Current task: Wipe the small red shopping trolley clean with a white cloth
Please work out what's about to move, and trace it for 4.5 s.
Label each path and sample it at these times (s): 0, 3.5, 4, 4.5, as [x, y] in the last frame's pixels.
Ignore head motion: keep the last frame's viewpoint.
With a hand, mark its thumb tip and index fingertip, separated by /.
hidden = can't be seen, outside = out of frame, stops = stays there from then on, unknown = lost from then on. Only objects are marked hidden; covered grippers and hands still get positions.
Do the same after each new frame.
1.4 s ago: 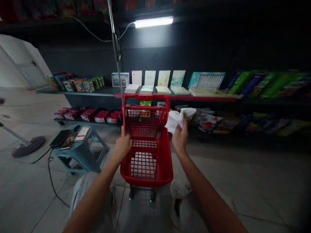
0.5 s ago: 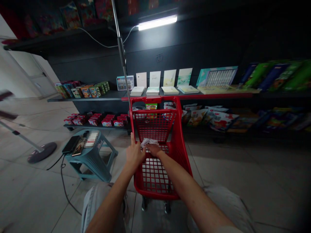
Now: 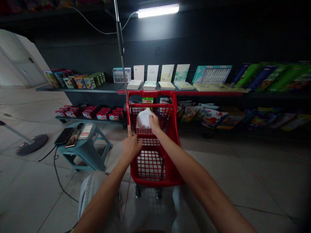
small red shopping trolley: [154, 140] [152, 135] [152, 134] [152, 133]
left hand: [141, 139]/[137, 140] [135, 135]/[136, 127] stops

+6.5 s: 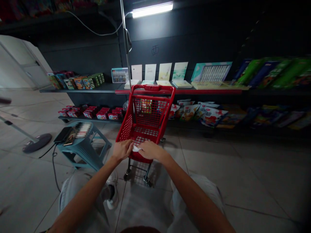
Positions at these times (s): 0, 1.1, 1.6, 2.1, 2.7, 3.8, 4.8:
small red shopping trolley: [146, 124] [144, 122] [144, 122] [142, 122] [139, 122] [147, 128] [154, 125]
white cloth: [136, 148] [139, 146] [139, 149] [133, 149] [131, 144] [157, 130] hidden
left hand: [132, 143]/[133, 144] [132, 149]/[135, 144] [141, 155]/[140, 149] [134, 156]/[133, 150] [125, 156]/[126, 144] [114, 156]/[121, 149] [133, 146]/[126, 147]
right hand: [139, 149]/[139, 151] [144, 142]/[142, 145] [141, 147]/[142, 148] [136, 147]/[136, 148] [137, 141]/[136, 144] [162, 128]/[163, 130] unknown

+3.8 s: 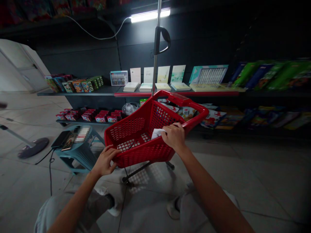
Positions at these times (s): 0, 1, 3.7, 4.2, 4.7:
small red shopping trolley: [148, 131] [155, 129] [149, 121] stops
white cloth: [158, 133] hidden [135, 144] [196, 129] [148, 139]
left hand: [115, 161]/[121, 153] [134, 150]/[127, 151] [131, 139]/[128, 147] [134, 140]/[128, 146] [134, 140]/[128, 145]

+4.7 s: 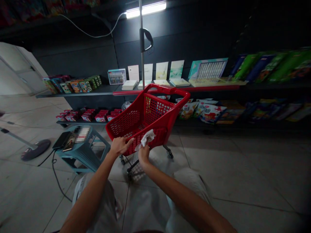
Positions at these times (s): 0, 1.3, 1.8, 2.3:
white cloth: [148, 137] [164, 131] [134, 148] [140, 143]
right hand: [141, 144]/[140, 139] [152, 135]/[158, 130] [130, 153]/[129, 150] [141, 145]/[141, 140]

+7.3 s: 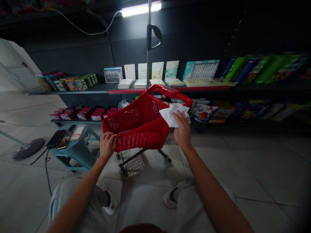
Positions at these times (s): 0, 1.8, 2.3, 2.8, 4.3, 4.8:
small red shopping trolley: [143, 122] [142, 120] [141, 120] [142, 120] [136, 125] [136, 131]
white cloth: [173, 115] [153, 146] [146, 136] [154, 126] [174, 114] [192, 111]
left hand: [116, 138]/[117, 137] [130, 135]/[128, 133] [130, 135]/[128, 132] [131, 135]/[129, 133] [116, 131]/[116, 136] [110, 133]/[110, 135]
right hand: [178, 127]/[173, 114] [145, 144]/[147, 141] [147, 138]/[149, 133] [155, 129]/[156, 126] [180, 124]/[180, 112] [191, 120]/[191, 116]

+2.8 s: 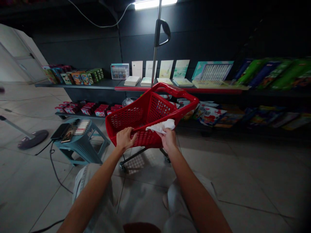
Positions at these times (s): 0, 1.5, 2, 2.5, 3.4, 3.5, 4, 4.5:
small red shopping trolley: [149, 118] [142, 124] [142, 130] [140, 128] [145, 120] [144, 120] [138, 120] [138, 119]
white cloth: [161, 126] [185, 115] [205, 113] [187, 119] [146, 136] [148, 131] [180, 95] [149, 111]
left hand: [137, 134]/[134, 131] [122, 128]/[120, 134] [115, 130]/[115, 132] [138, 143]/[139, 133] [139, 145]/[135, 135] [137, 142]/[135, 134] [135, 142]/[134, 135] [132, 140]/[129, 135]
right hand: [162, 129]/[163, 126] [190, 126]/[191, 113] [202, 123]/[203, 118] [195, 126]/[190, 118] [151, 148]/[143, 131] [154, 142]/[146, 128] [185, 99]/[183, 97] [151, 112]/[154, 115]

